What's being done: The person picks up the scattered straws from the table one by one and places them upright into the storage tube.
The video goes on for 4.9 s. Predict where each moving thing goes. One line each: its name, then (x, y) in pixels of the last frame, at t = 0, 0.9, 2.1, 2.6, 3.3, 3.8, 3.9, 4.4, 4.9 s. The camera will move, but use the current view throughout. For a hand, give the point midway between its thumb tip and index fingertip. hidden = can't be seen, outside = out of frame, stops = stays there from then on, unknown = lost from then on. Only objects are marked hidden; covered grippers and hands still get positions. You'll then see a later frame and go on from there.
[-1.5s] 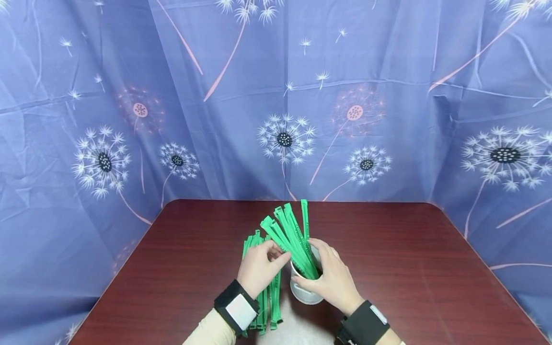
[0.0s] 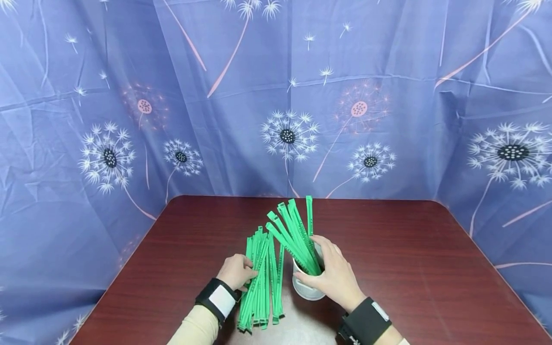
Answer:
green wrapped straw: (247, 280) (251, 233) (283, 244) stops
green wrapped straw: hidden hidden hidden hidden (247, 279) (244, 278) (243, 278) (242, 243) (256, 230)
left hand: (259, 270) (254, 232) (295, 254) (287, 253) (252, 266) (249, 263) (248, 262) (247, 233) (253, 224)

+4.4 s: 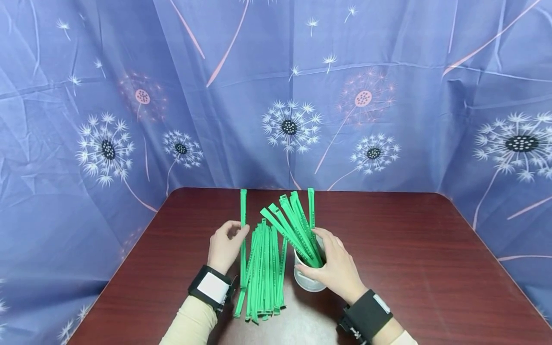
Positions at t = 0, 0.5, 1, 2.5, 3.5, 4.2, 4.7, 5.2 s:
green wrapped straw: (243, 237) (257, 224) (256, 221) (287, 239) hidden hidden hidden hidden
green wrapped straw: hidden hidden hidden hidden hidden (255, 267) (254, 256) (257, 229)
left hand: (249, 226) (254, 217) (254, 215) (292, 243) (270, 258) (259, 255) (261, 245) (261, 222)

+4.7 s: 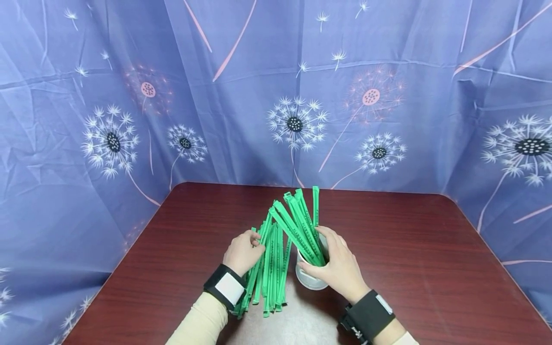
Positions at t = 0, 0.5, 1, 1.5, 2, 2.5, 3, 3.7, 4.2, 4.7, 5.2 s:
green wrapped straw: (257, 253) (261, 226) (268, 216) (269, 216) (270, 216) (277, 221) (289, 232) (295, 238) stops
left hand: (264, 242) (265, 219) (270, 213) (271, 212) (272, 212) (280, 218) (294, 234) (301, 245) (283, 249) (279, 252) (272, 241)

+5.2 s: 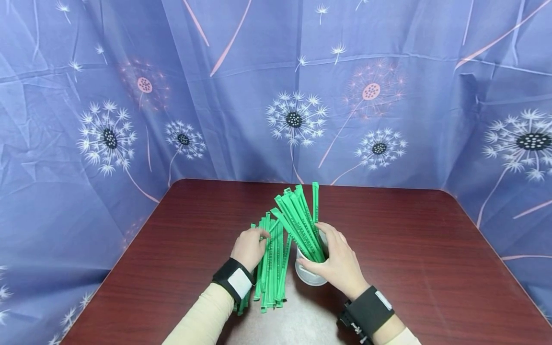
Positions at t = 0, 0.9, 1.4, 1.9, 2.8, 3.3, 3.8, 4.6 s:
green wrapped straw: (260, 249) (260, 213) (270, 211) (282, 224) (293, 215) stops
green wrapped straw: hidden hidden hidden hidden hidden hidden (251, 265) (269, 213)
small white bucket: (313, 262) (313, 261) (313, 260) (313, 260) (314, 260) (314, 255) (315, 253) (315, 250)
left hand: (271, 238) (267, 204) (277, 211) (291, 229) (287, 235) (257, 242) (256, 245) (271, 207)
right hand: (310, 241) (310, 240) (312, 237) (312, 238) (319, 245) (320, 241) (321, 239) (324, 237)

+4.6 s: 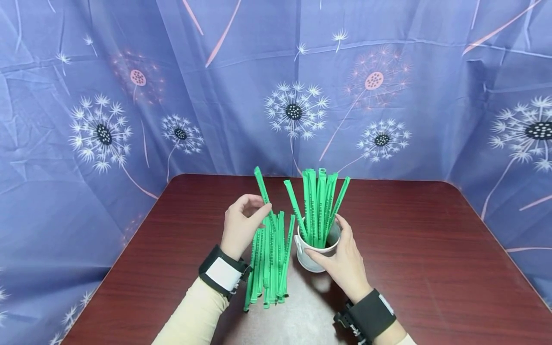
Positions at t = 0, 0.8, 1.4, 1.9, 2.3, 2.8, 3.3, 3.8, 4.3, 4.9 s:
green wrapped straw: (269, 210) (280, 203) (294, 214) (296, 219) stops
green wrapped straw: hidden hidden hidden hidden hidden hidden (257, 255) (257, 245) (263, 210) (279, 208)
left hand: (271, 204) (280, 200) (299, 218) (300, 223) (282, 226) (260, 240) (259, 241) (260, 233) (263, 202) (281, 210)

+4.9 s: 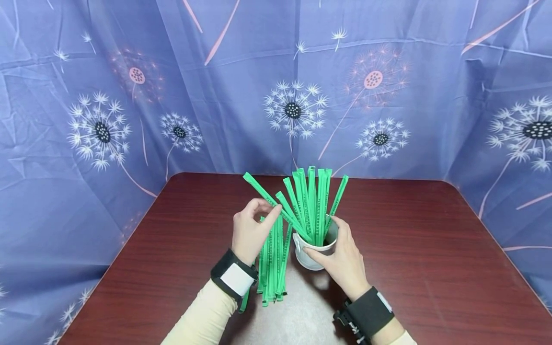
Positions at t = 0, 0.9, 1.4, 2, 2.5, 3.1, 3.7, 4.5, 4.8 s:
green wrapped straw: (278, 207) (293, 220) (293, 222) (293, 222) (293, 222) hidden hidden hidden hidden
green wrapped straw: (253, 267) (253, 267) (253, 267) (250, 266) (256, 240) (270, 209) (279, 211) (293, 224) (293, 225)
left hand: (280, 208) (301, 232) (272, 236) (258, 242) (260, 220) (266, 196) (276, 203) (296, 226) (294, 227)

